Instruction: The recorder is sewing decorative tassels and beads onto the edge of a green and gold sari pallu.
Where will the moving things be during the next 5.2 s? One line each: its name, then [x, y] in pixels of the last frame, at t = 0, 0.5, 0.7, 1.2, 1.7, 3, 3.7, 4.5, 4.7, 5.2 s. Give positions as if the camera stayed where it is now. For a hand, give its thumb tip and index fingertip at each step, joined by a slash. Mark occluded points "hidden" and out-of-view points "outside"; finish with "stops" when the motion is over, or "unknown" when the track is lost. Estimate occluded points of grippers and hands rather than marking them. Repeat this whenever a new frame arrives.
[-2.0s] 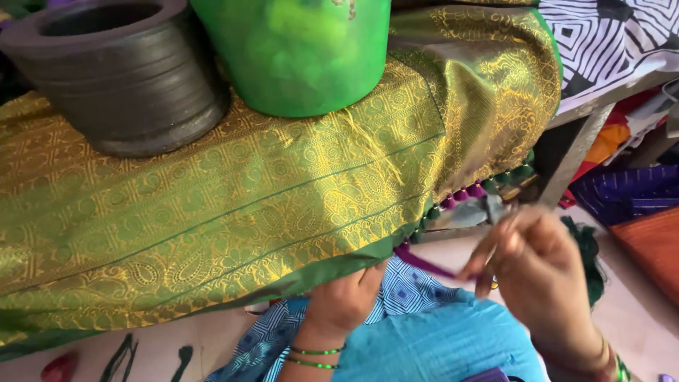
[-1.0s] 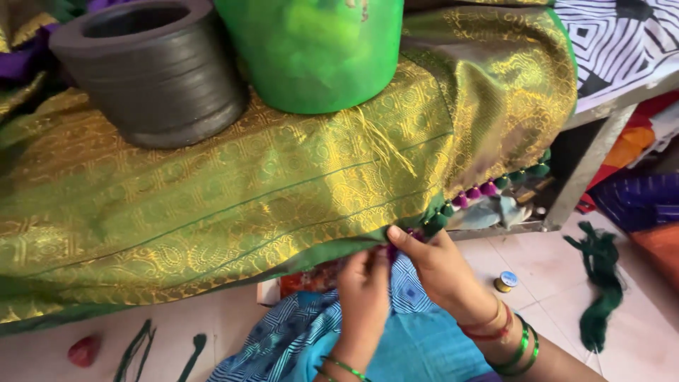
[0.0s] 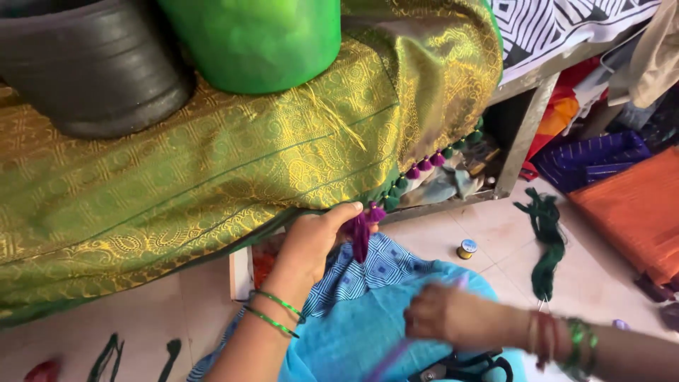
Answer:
purple comb: [416, 331] [419, 240] [412, 232] [411, 243] [426, 354] stops
purple thread bundle with needle: [360, 237] [352, 238] [352, 235] [353, 237] [359, 238] [355, 245] [372, 226] [362, 230] [354, 228] [360, 228]
green and gold sari: [255, 170] [249, 177] [252, 177] [256, 174] [260, 175] [263, 179] [274, 176] [269, 175] [270, 162] [279, 167]
left hand: [355, 206]/[368, 213] [352, 212]/[363, 222] [352, 212]/[363, 222] [352, 210]/[362, 220] [355, 213]/[369, 223] [355, 239]/[365, 240] [365, 219]/[372, 217] [355, 217]/[362, 217] [344, 211]/[351, 211] [359, 219]/[368, 218]
right hand: [430, 344]/[416, 332] [425, 242]/[400, 243] [423, 227]/[394, 218] [421, 253]/[392, 245] [394, 262]/[375, 256] [364, 212]/[358, 226] [379, 234]/[378, 238] [394, 268]/[391, 266] [540, 204]/[529, 189] [370, 261]/[343, 230]

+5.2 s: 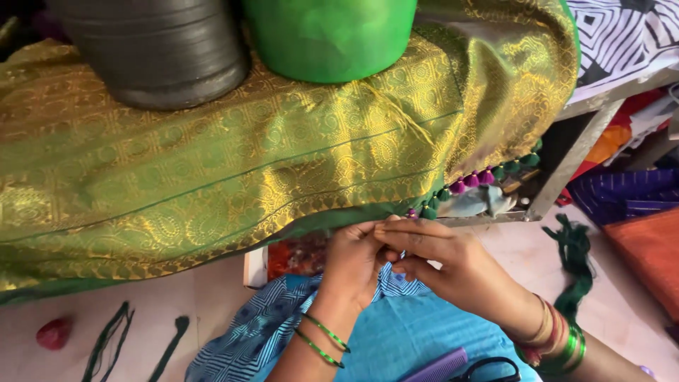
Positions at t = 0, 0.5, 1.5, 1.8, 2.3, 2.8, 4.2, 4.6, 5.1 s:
purple thread bundle with needle: [391, 232] [399, 233] [384, 236] [380, 243] [393, 231] hidden [389, 226] [401, 233] [395, 225]
gold thread strand: hidden hidden [373, 220] [379, 223] [404, 227] hidden [390, 218] stops
left hand: [393, 223]/[401, 224] [397, 217]/[404, 220] [382, 229]/[383, 221] [389, 233]/[386, 224] [385, 231]/[387, 228] [383, 237]/[381, 228] [390, 225]/[389, 221] [381, 216]/[379, 220] [389, 226]/[384, 225]
right hand: [403, 270]/[381, 235] [409, 271]/[410, 237] [380, 226]/[374, 209] [384, 222]/[379, 211] [427, 233]/[417, 227] [380, 220]/[371, 214] [402, 221]/[403, 220] [401, 214]/[401, 221] [399, 218]/[397, 218]

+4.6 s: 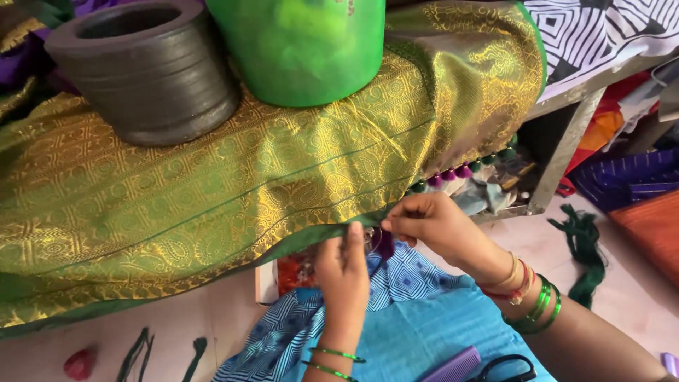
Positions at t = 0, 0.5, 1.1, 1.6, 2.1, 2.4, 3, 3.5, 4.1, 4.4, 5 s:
gold thread strand: [377, 232] [375, 230] hidden hidden [385, 222] [381, 229] [382, 225] [376, 225] [386, 222] [365, 216] [368, 222]
left hand: [367, 228]/[366, 231] [375, 236]/[370, 236] [386, 239]/[382, 235] [374, 241]/[371, 243] [387, 250]/[385, 248] [394, 247]/[388, 239] [368, 233]/[369, 221] [368, 219]/[363, 222] [385, 229]/[377, 225] [369, 228]/[368, 230] [376, 232]/[372, 230]
right hand: [387, 224]/[388, 231] [385, 228]/[384, 228] [390, 236]/[388, 226] [385, 244]/[374, 230] [391, 209]/[390, 204] [394, 234]/[391, 231] [400, 226]/[398, 219] [411, 228]/[393, 220] [396, 214]/[391, 207] [381, 229]/[370, 215] [389, 233]/[385, 225]

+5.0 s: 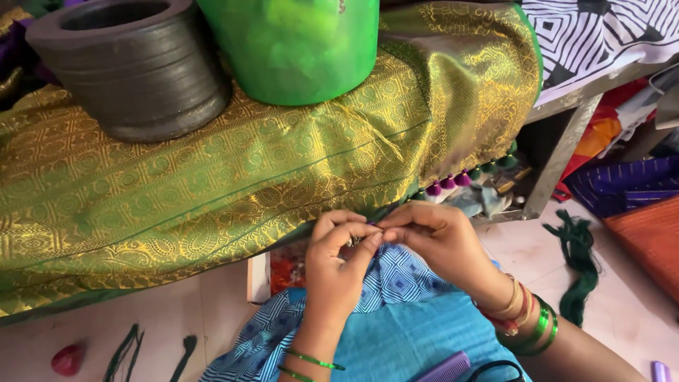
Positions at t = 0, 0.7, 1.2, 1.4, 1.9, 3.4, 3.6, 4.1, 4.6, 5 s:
black-handled scissors: [492, 374] [492, 374] [492, 374] outside outside [487, 304] [483, 303] [507, 262] [452, 257] [464, 261]
purple thread bundle with needle: [379, 241] [379, 241] [379, 241] [381, 239] [371, 234] [377, 250] [371, 252] [376, 251] [379, 258] [377, 262]
gold thread strand: [368, 223] [371, 229] [373, 241] [377, 236] hidden hidden hidden hidden hidden hidden
left hand: [376, 234]/[372, 232] [365, 240]/[361, 242] [371, 255]/[370, 255] [374, 246]/[370, 249] [364, 252]/[363, 253] [362, 269]/[359, 270] [351, 253]/[354, 249] [373, 244]/[382, 240] [375, 249]/[385, 248] [369, 248]/[378, 247]
right hand: [389, 235]/[386, 227] [394, 245]/[393, 243] [456, 380]/[450, 370] outside outside [538, 324]/[534, 315] [534, 331]/[535, 317] [535, 299]/[523, 248] [495, 285]/[482, 235] [494, 294]/[499, 253]

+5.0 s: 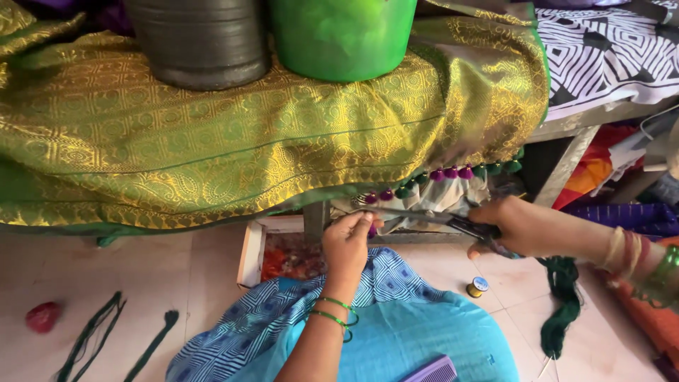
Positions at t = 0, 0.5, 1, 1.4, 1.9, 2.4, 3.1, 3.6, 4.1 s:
black-handled scissors: [448, 221] [456, 369] hidden hidden hidden hidden hidden hidden hidden
purple thread bundle with needle: [372, 228] [349, 237] [342, 244] [379, 252] [382, 225] [392, 233] [367, 238] [380, 204] [386, 212]
green and gold sari: [313, 141] [313, 141] [313, 141] [310, 135] [325, 122] [320, 114] [313, 117] [323, 116] [324, 113]
left hand: [367, 214]/[375, 216] [336, 225]/[346, 225] [331, 230]/[337, 227] [383, 201]/[392, 205] [371, 205]/[377, 206] [374, 210]/[378, 204] [367, 200]/[377, 217] [373, 199]/[383, 209] [375, 196]/[395, 206]
right hand: [470, 262]/[479, 230] [480, 365]/[462, 355] [363, 236]/[354, 239] [388, 235]/[387, 227] [389, 213]/[381, 217] [395, 218]/[390, 219] [380, 212]/[380, 215] [389, 190]/[392, 183] [402, 176]/[406, 178]

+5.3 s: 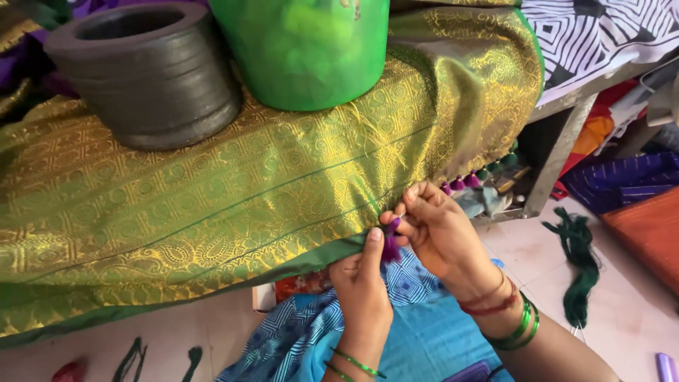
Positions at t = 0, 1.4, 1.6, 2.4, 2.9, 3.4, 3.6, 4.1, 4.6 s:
purple thread bundle with needle: [390, 241] [367, 247] [371, 255] [374, 271] [383, 248] [380, 242] [377, 246] [373, 247] [384, 249]
green and gold sari: [292, 186] [278, 188] [286, 189] [289, 191] [286, 195] [286, 193] [286, 194] [291, 186] [295, 186]
left hand: [375, 232]/[393, 234] [364, 246]/[377, 243] [360, 248]/[368, 242] [363, 250]/[357, 241] [374, 241]/[382, 238] [370, 239]/[377, 235] [370, 239]/[376, 236] [364, 240]/[371, 239] [373, 244]/[382, 244]
right hand: [415, 192]/[412, 197] [389, 231]/[375, 238] [363, 232]/[359, 230] [371, 233]/[362, 232] [397, 248]/[397, 249] [375, 130]/[378, 123] [401, 172]/[407, 169] [470, 267]/[461, 269] [409, 282]/[394, 263]

